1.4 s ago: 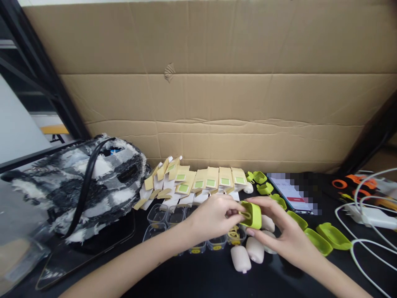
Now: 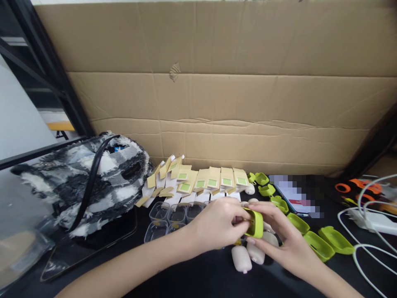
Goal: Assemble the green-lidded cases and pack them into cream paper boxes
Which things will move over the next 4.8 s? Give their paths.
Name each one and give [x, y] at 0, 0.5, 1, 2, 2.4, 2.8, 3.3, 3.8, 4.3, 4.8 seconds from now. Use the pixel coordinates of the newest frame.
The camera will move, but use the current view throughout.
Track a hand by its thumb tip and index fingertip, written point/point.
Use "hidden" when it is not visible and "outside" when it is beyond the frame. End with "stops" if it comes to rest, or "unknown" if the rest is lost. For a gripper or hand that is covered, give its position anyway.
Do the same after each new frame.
green case lid: [254, 223] [254, 224] [261, 218] [257, 222] [268, 187] [264, 195] stops
green case lid: [277, 216] [277, 216] [277, 216] [277, 216] [277, 216] [277, 216] [280, 211] [286, 207] [275, 211] [258, 219]
small yellow ring tab: hidden hidden hidden hidden hidden hidden hidden [239, 205] [240, 201] [245, 215]
left hand: [244, 221]/[251, 234] [248, 224]/[256, 232] [265, 223]/[251, 202] [265, 221]/[258, 216] [236, 221]/[240, 225] [237, 228]/[238, 229] [236, 226]/[238, 230] [242, 200]/[244, 197] [240, 196]/[232, 196] [240, 220]/[247, 218]
right hand: [250, 233]/[248, 209] [251, 233]/[249, 209] [257, 231]/[261, 206] [256, 234]/[258, 208] [267, 191]/[266, 180] [272, 194]/[265, 185] [279, 223]/[272, 212] [286, 210]/[284, 212] [272, 201]/[261, 198] [256, 235]/[264, 203]

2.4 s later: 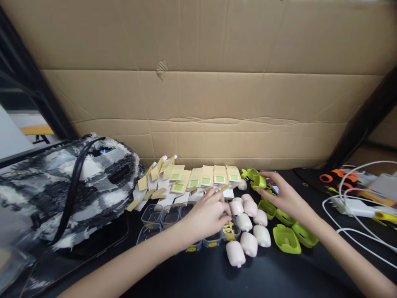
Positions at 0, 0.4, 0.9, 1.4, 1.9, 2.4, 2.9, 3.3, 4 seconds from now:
green case lid: [259, 182] [255, 190] stops
green case lid: [267, 209] [267, 209] [267, 205] [270, 200] [256, 205] [245, 215] [247, 224] [249, 229] [251, 233]
small yellow ring tab: hidden hidden hidden [231, 202] [231, 198] [236, 211] [242, 225] hidden hidden
left hand: [229, 218]/[233, 222] [230, 225]/[232, 226] [229, 223]/[231, 226] [234, 197]/[236, 194] [231, 194]/[224, 193] [232, 216]/[238, 214] [239, 228]/[241, 234] [244, 229]/[244, 244] [247, 237]/[248, 238]
right hand: [257, 187]/[257, 175] [263, 189]/[256, 180] [270, 216]/[263, 206] [276, 203]/[274, 205] [262, 196]/[252, 193] [248, 230]/[254, 198] [244, 237]/[251, 209] [242, 241]/[249, 209] [243, 246]/[252, 213]

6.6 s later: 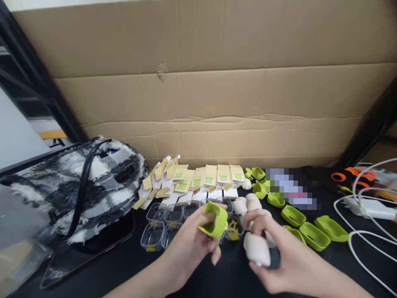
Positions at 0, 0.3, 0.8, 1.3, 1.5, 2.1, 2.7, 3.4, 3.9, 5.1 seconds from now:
green case lid: [214, 220] [220, 257] [221, 262] [232, 261] [238, 267] [227, 271] [229, 273] [240, 280] [250, 210] [154, 211]
pale pink rounded insert: [257, 249] [263, 216] [255, 235] [249, 232] [247, 242] [239, 272] [243, 286] [241, 279] [240, 215] hidden
small yellow ring tab: hidden [235, 259] [233, 276] [231, 261] hidden hidden hidden hidden [263, 208] [154, 207]
left hand: [218, 212]/[224, 212] [229, 236]/[238, 231] [225, 244]/[238, 244] [229, 253]/[238, 243] [234, 252]/[242, 250] [228, 265]/[235, 265] [233, 270]/[234, 267] [240, 274]/[242, 261] [176, 229]/[180, 224] [150, 222]/[157, 197]
right hand: [257, 258]/[256, 245] [255, 221]/[249, 206] [249, 247]/[246, 224] [245, 241]/[244, 221] [242, 257]/[239, 233] [235, 279]/[225, 263] [238, 287]/[232, 284] outside/[232, 269] [244, 219]/[238, 196] [148, 216]/[150, 205]

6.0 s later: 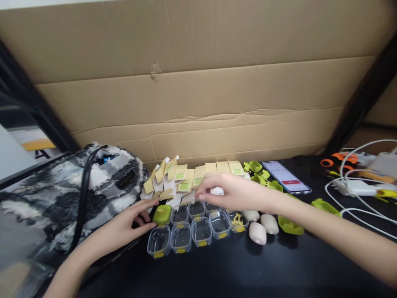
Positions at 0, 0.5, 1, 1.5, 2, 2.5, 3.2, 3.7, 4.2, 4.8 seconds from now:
green case lid: [290, 224] [290, 224] [287, 222] [282, 220] [257, 226] [260, 234] [276, 251] [243, 240] [248, 257] [250, 267]
pale pink rounded insert: [257, 233] [257, 233] [262, 232] [244, 227] [239, 223] [246, 231] [262, 243] [249, 259] [250, 262] [258, 254]
left hand: [154, 220]/[162, 202] [223, 231]/[227, 230] [259, 242]/[261, 229] [253, 247]/[237, 224] [244, 231]/[236, 216] [250, 239]/[240, 226] [250, 244]/[255, 243] [244, 246]/[249, 245] [278, 284]/[252, 261] [240, 237]/[256, 253]
right hand: [199, 199]/[195, 201] [301, 226]/[286, 211] unknown

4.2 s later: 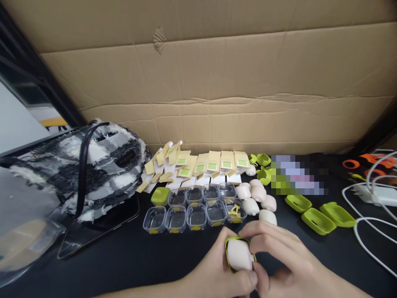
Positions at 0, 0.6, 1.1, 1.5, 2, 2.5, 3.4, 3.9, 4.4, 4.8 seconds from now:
green case lid: [238, 251] [238, 260] [243, 247] [233, 244] [232, 247] [241, 265] [243, 269] [236, 263] [235, 257] [235, 259]
pale pink rounded insert: [239, 254] [249, 248] [271, 211] [247, 246] [242, 245] [244, 257] [244, 263] [233, 255] stops
left hand: [265, 282]/[242, 253] [232, 228]/[248, 245] [232, 228]/[254, 243] [230, 230]/[253, 250] [227, 235]/[245, 247] [231, 250]/[235, 253] [235, 247]/[240, 251] [233, 228]/[242, 246] [252, 263]/[239, 252] [248, 255]/[240, 251]
right hand: [261, 257]/[251, 259] [245, 262]/[237, 236] [270, 223]/[264, 202] [252, 259]/[237, 239] [247, 257]/[232, 240] [240, 263]/[233, 252] [244, 265]/[228, 267] [248, 267]/[237, 248] [256, 267]/[248, 273] [254, 266]/[247, 266]

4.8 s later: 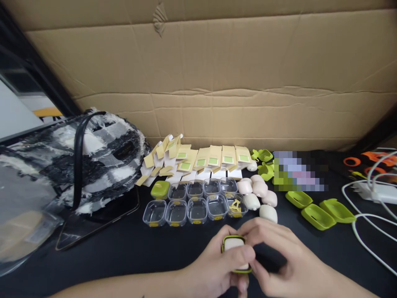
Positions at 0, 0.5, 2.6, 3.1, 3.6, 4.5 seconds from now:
green case lid: [265, 171] [265, 171] [265, 171] [265, 171] [272, 174] [246, 253]
green case lid: [236, 252] [235, 256] [176, 194] [176, 190] stops
left hand: [250, 249]/[241, 244] [235, 223]/[239, 239] unknown
right hand: [254, 259]/[248, 259] [246, 257]/[248, 253] [170, 205]/[168, 190] [266, 175]/[255, 162] [269, 185]/[272, 168] [257, 189]/[250, 182]

